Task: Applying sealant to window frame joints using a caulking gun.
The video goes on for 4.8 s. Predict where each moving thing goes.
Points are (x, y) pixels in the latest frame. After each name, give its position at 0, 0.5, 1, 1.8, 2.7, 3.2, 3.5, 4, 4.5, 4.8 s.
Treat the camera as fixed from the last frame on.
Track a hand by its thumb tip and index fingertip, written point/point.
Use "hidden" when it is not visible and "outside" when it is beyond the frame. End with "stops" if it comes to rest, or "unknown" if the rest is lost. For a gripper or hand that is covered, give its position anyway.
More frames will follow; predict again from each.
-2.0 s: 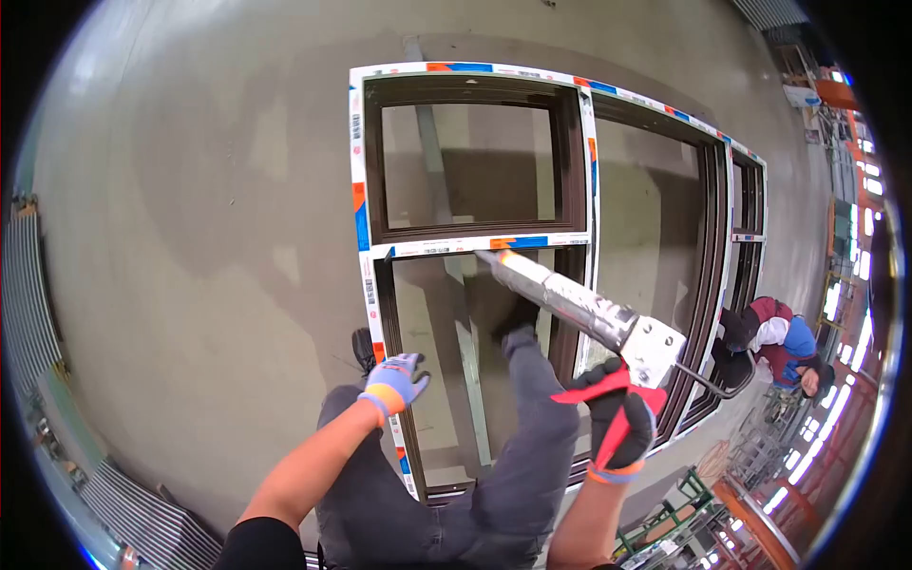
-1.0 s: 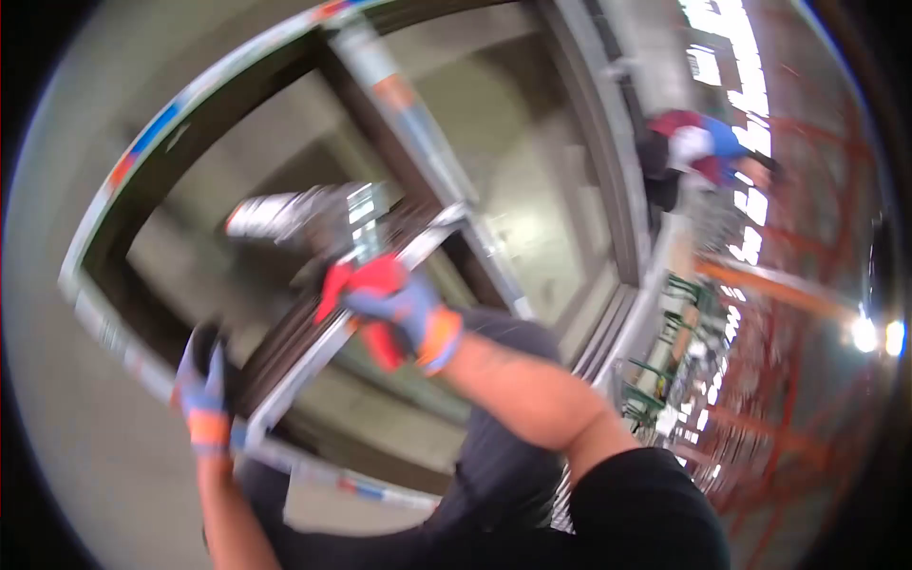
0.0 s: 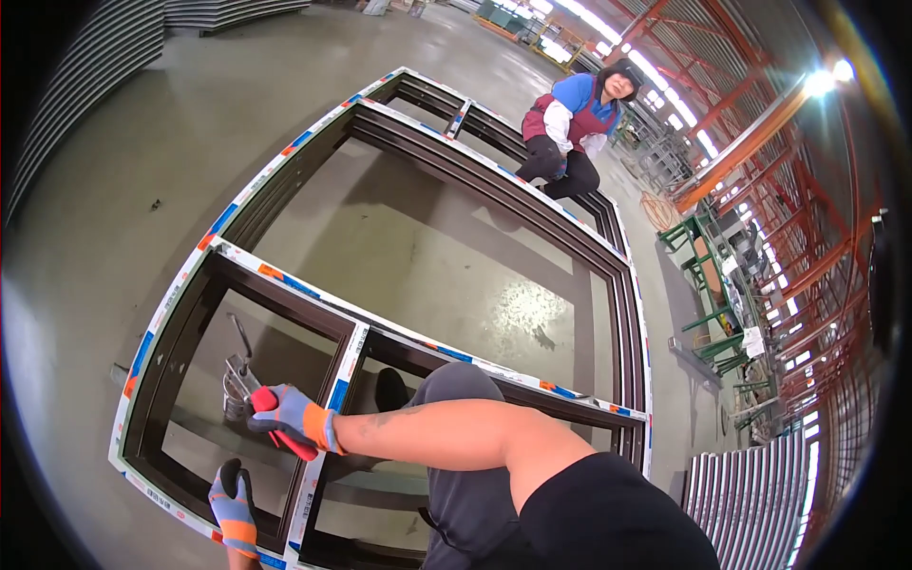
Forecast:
caulking gun with red handle: (239, 395) (240, 404) (234, 414) (233, 441) (233, 430) (226, 432) (221, 432) (217, 430) (205, 431) (202, 431)
left hand: (242, 477)/(236, 463) (247, 452)/(243, 437) (235, 443)/(246, 437) (222, 447)/(245, 440) (241, 456)/(246, 441) (229, 453)/(243, 444) (225, 453)/(242, 445) (222, 450)/(239, 444) (207, 450)/(226, 440) (201, 450)/(222, 438)
right hand: (252, 424)/(254, 417) (246, 425)/(248, 426) (245, 444)/(246, 435) (301, 518)/(273, 480) (301, 518)/(268, 484) (301, 519)/(266, 483) (301, 521)/(262, 483) (301, 522)/(259, 482) (292, 518)/(252, 478) (280, 511)/(250, 475)

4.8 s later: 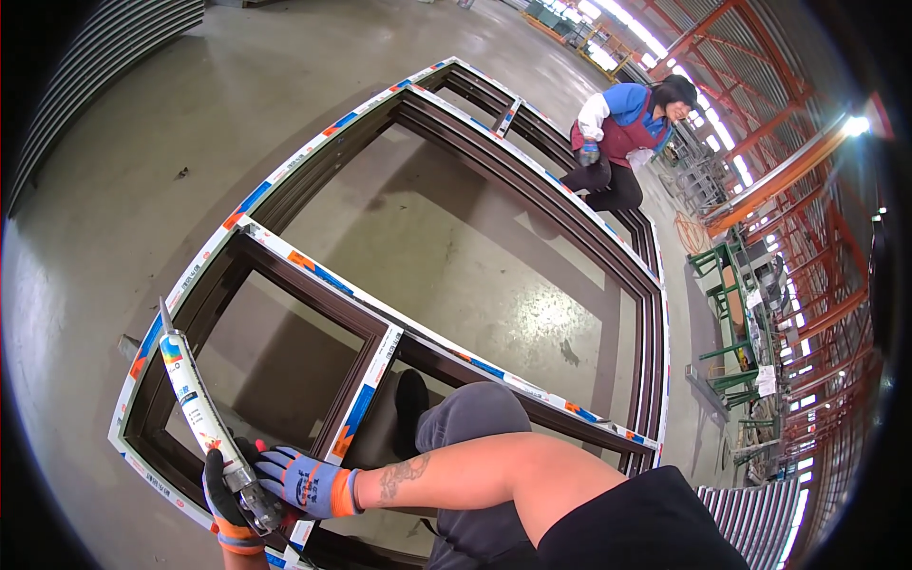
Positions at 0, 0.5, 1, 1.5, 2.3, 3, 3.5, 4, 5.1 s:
caulking gun with red handle: (211, 430) (199, 439) (178, 458) (186, 425) (192, 426) (225, 412) (209, 414) (188, 410) (185, 407)
left hand: (209, 452)/(233, 441) (193, 457)/(219, 438) (155, 454)/(177, 428) (147, 455)/(148, 424) (139, 437)/(146, 414) (186, 409)/(198, 406) (174, 413)/(192, 410) (158, 415)/(174, 414) (157, 416)/(169, 410)
right hand: (286, 516)/(258, 478) (284, 516)/(250, 476) (260, 498)/(220, 458) (254, 466)/(231, 451) (264, 482)/(240, 474) (301, 466)/(273, 430) (270, 466)/(258, 466) (232, 451)/(224, 445) (218, 435)/(219, 446)

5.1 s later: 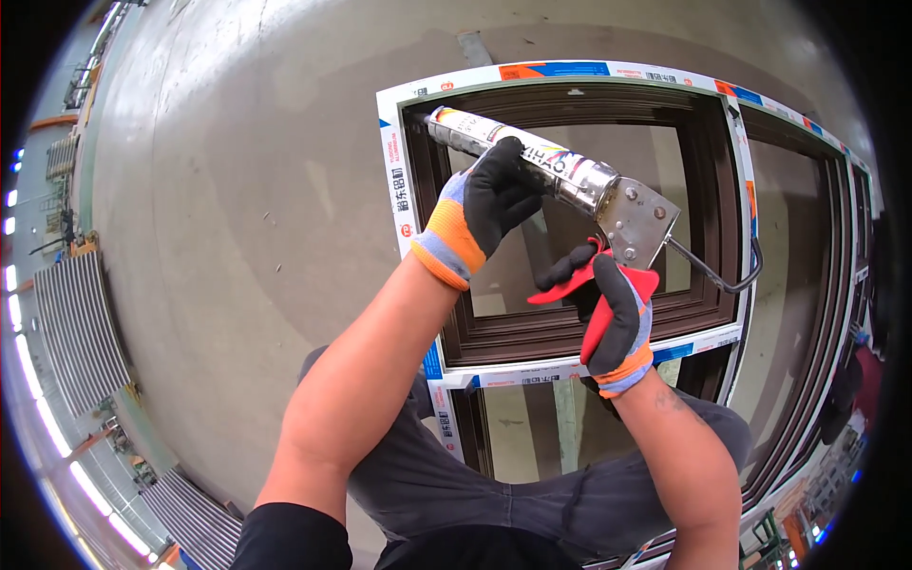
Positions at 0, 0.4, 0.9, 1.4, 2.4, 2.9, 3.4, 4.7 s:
caulking gun with red handle: (577, 181) (571, 175) (572, 172) (609, 190) (633, 208) (576, 194) (582, 227) (557, 218)
left hand: (510, 142)/(523, 149) (504, 138)/(516, 151) (503, 138)/(519, 153) (539, 154)/(554, 167) (582, 165)/(597, 188) (521, 164)/(541, 180) (511, 206)/(524, 220) (515, 175)/(510, 191)
right hand: (602, 259)/(576, 261) (591, 259)/(564, 261) (600, 251)/(570, 265) (632, 292)/(609, 253) (653, 306)/(638, 271) (589, 274)/(588, 269) (606, 303)/(598, 297) (564, 286)/(551, 262)

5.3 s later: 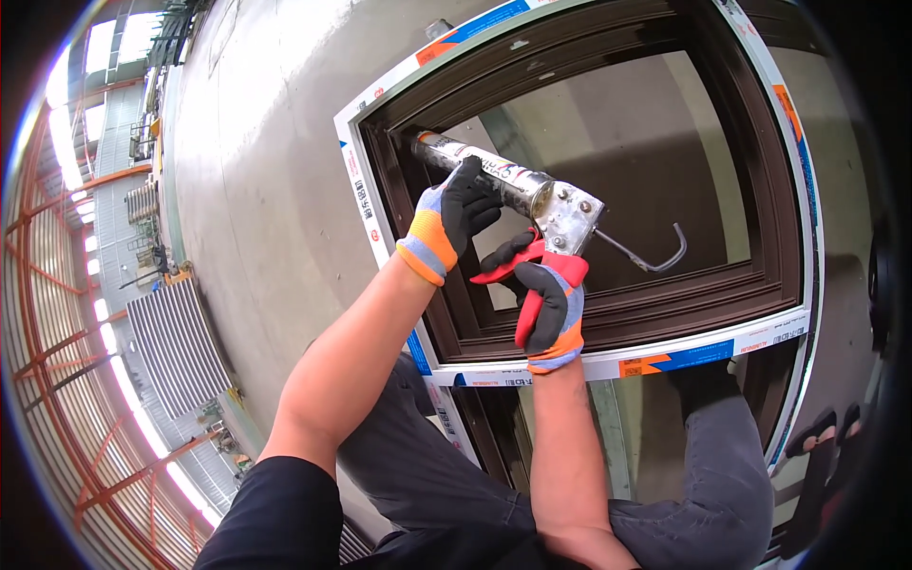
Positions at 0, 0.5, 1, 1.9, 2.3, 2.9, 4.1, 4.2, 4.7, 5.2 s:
caulking gun with red handle: (526, 191) (530, 189) (528, 188) (542, 201) (538, 204) (531, 191) (538, 189) (542, 186) (542, 185) (527, 165)
left hand: (471, 157)/(487, 172) (474, 158)/(489, 172) (474, 159)/(489, 171) (495, 184)/(506, 193) (484, 184)/(499, 188) (482, 187)/(488, 185) (513, 213)/(521, 208) (518, 218)/(526, 212) (518, 215)/(528, 208) (499, 162)/(549, 173)
right hand: (529, 269)/(517, 248) (532, 267)/(520, 250) (538, 254)/(524, 252) (536, 259)/(526, 233) (521, 253)/(526, 238) (512, 242)/(518, 230) (520, 240)/(526, 233) (519, 241)/(525, 235) (525, 235)/(532, 227) (535, 264)/(540, 250)

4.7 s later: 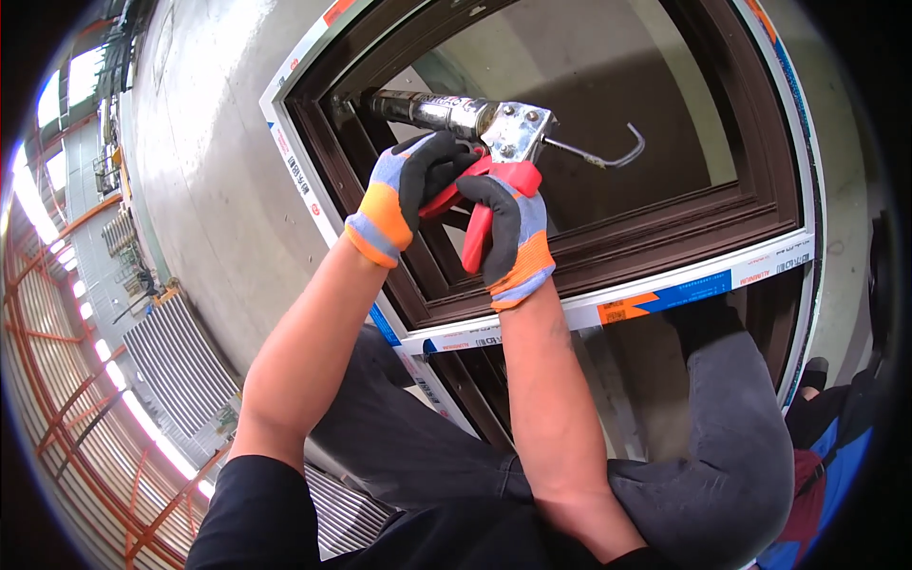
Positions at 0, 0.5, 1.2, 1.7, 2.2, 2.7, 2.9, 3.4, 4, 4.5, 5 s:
caulking gun with red handle: (477, 120) (434, 93) (603, 136) (641, 83) (652, 60) (647, 56) (642, 57) (637, 49) (631, 44) (629, 95) (658, 78)
left hand: (457, 157)/(468, 148) (408, 100)/(473, 100) (577, 194)/(603, 199) (597, 222)/(603, 198) (593, 227)/(597, 195) (585, 217)/(592, 198) (587, 218)/(595, 198) (568, 191)/(586, 184) (532, 175)/(563, 196) (530, 216)/(519, 227) (561, 291)/(539, 251)
right hand: (464, 176)/(473, 166) (456, 204)/(464, 186) (634, 317)/(651, 252) (682, 237)/(699, 157) (696, 207)/(698, 117) (695, 195)/(697, 114) (693, 199)/(696, 114) (684, 190)/(689, 103) (673, 186)/(683, 108) (675, 235)/(682, 153) (705, 186)/(700, 120)

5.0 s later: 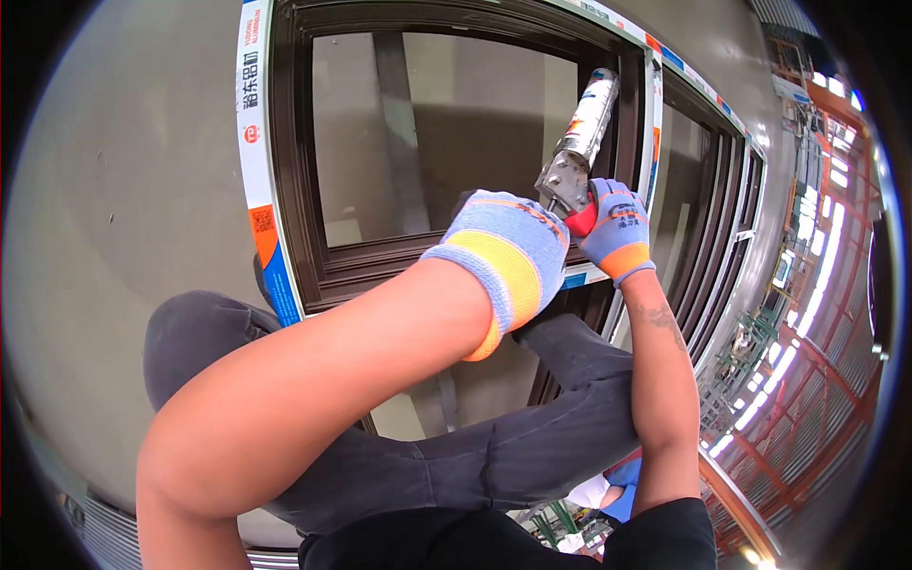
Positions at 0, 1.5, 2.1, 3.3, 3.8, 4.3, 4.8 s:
caulking gun with red handle: (574, 154) (568, 133) (569, 135) (542, 136) (544, 124) (538, 124) (535, 122)
left hand: (549, 272)/(515, 246) (551, 271)/(521, 237) (568, 257)/(548, 228) unknown
right hand: (577, 224)/(590, 188) (568, 205)/(583, 171) (564, 207)/(585, 181) (553, 190)/(559, 171) (550, 178)/(561, 150) (534, 182)/(552, 151) (530, 185)/(553, 152)

